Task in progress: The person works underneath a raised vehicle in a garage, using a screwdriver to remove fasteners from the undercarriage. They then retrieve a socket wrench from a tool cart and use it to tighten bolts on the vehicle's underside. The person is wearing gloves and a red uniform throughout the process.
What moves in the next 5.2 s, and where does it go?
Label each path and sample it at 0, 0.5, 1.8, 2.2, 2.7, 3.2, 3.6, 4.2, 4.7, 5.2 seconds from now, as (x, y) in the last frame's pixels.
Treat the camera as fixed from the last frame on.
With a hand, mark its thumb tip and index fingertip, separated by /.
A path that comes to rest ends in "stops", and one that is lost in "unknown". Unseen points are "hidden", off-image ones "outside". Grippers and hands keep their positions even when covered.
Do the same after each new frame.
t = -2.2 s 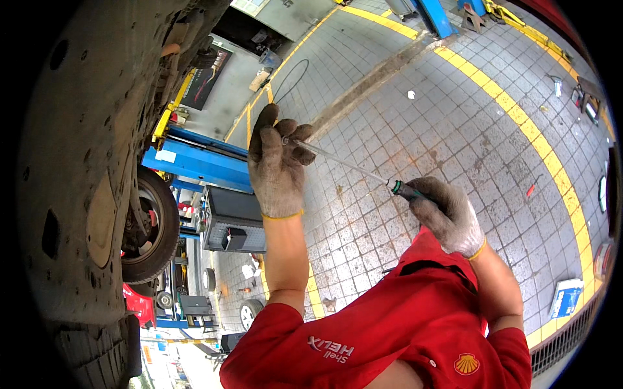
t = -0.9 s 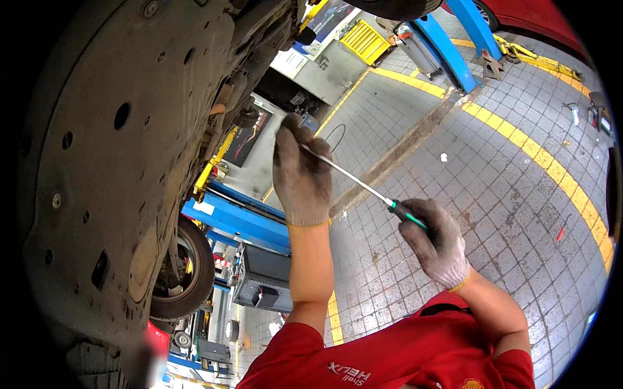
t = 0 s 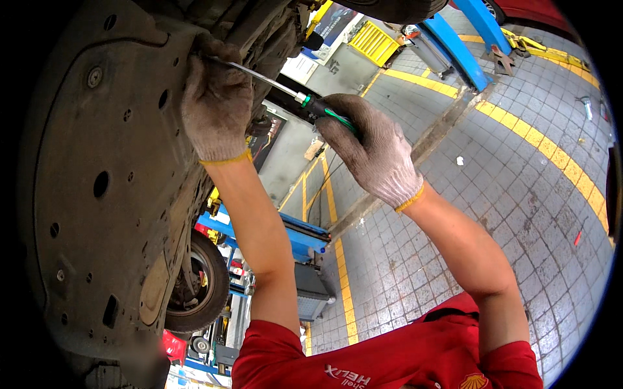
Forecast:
green and black screwdriver: (289, 92) (284, 91) (288, 89) (275, 89) (306, 81) (294, 87) (293, 59) (302, 40) (305, 50) (310, 41)
left hand: (193, 60)/(205, 42) (189, 58)/(204, 39) (234, 68)/(238, 62) (232, 60)/(234, 53) (232, 45)/(236, 39) (216, 57)/(221, 48) (123, 338)/(114, 363) (95, 321)/(87, 345) (94, 310)/(84, 334) (100, 322)/(86, 342)
right hand: (325, 128)/(330, 106) (317, 125)/(322, 106) (379, 106)/(352, 151) (366, 109)/(347, 141) (367, 105)/(352, 112) (345, 104)/(331, 100) (345, 76)/(340, 88) (349, 61)/(353, 65) (337, 65)/(342, 75) (341, 55)/(350, 66)

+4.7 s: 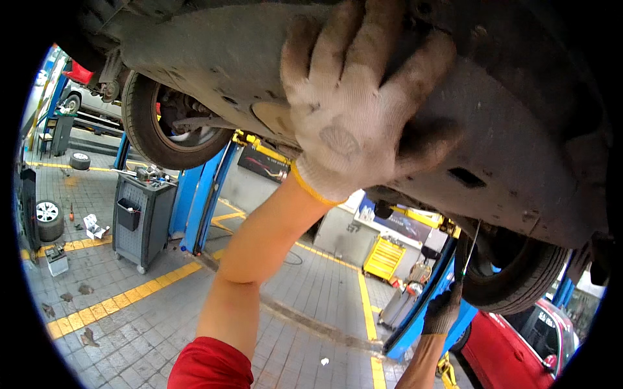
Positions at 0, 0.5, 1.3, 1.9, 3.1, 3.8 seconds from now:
green and black screwdriver: (465, 267) (468, 267) (460, 261) (369, 338) hidden hidden
left hand: (432, 105)/(427, 37) (436, 118)/(433, 36) (436, 124)/(414, 39) (271, 245)/(263, 222) (227, 331)/(223, 334) outside
right hand: (461, 283)/(455, 285) (465, 283)/(458, 287) (457, 280)/(444, 289) (373, 338)/(363, 342) (308, 367)/(302, 372) (278, 340)/(281, 346)

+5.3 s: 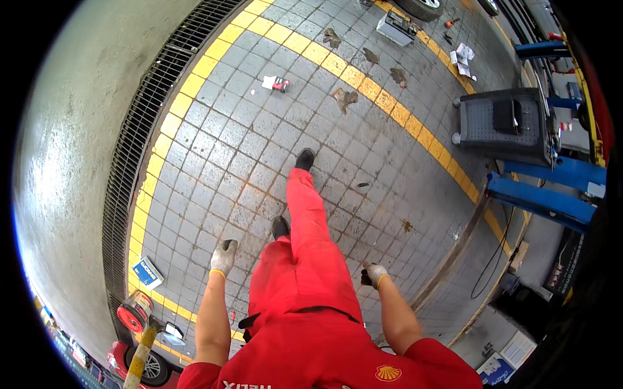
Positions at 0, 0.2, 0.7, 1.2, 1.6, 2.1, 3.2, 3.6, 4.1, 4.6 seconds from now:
left hand: (233, 241)/(231, 242) (225, 227)/(226, 231) (232, 160)/(232, 171) outside outside outside outside unknown
right hand: (361, 264)/(362, 268) (358, 229)/(360, 235) (343, 24)/(344, 31) (331, 8)/(331, 17) outside outside unknown

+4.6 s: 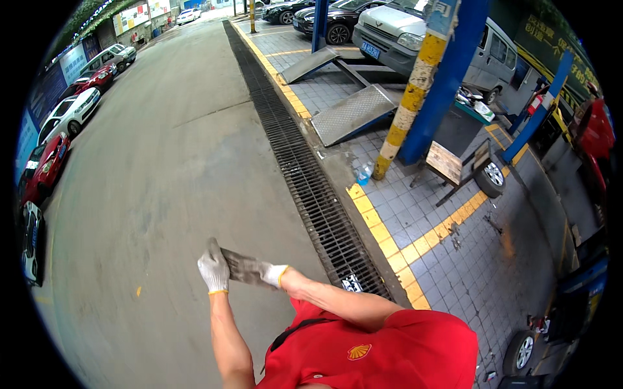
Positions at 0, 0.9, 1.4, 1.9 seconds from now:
dirty white work glove: (251, 269) (188, 120) (180, 112) hidden
left hand: (211, 243)/(216, 260) (176, 108)/(179, 119) (178, 106)/(176, 112) (191, 92)/(191, 93)
right hand: (250, 273)/(246, 275) (205, 118)/(201, 120) (225, 96)/(227, 98) (222, 81)/(221, 84)

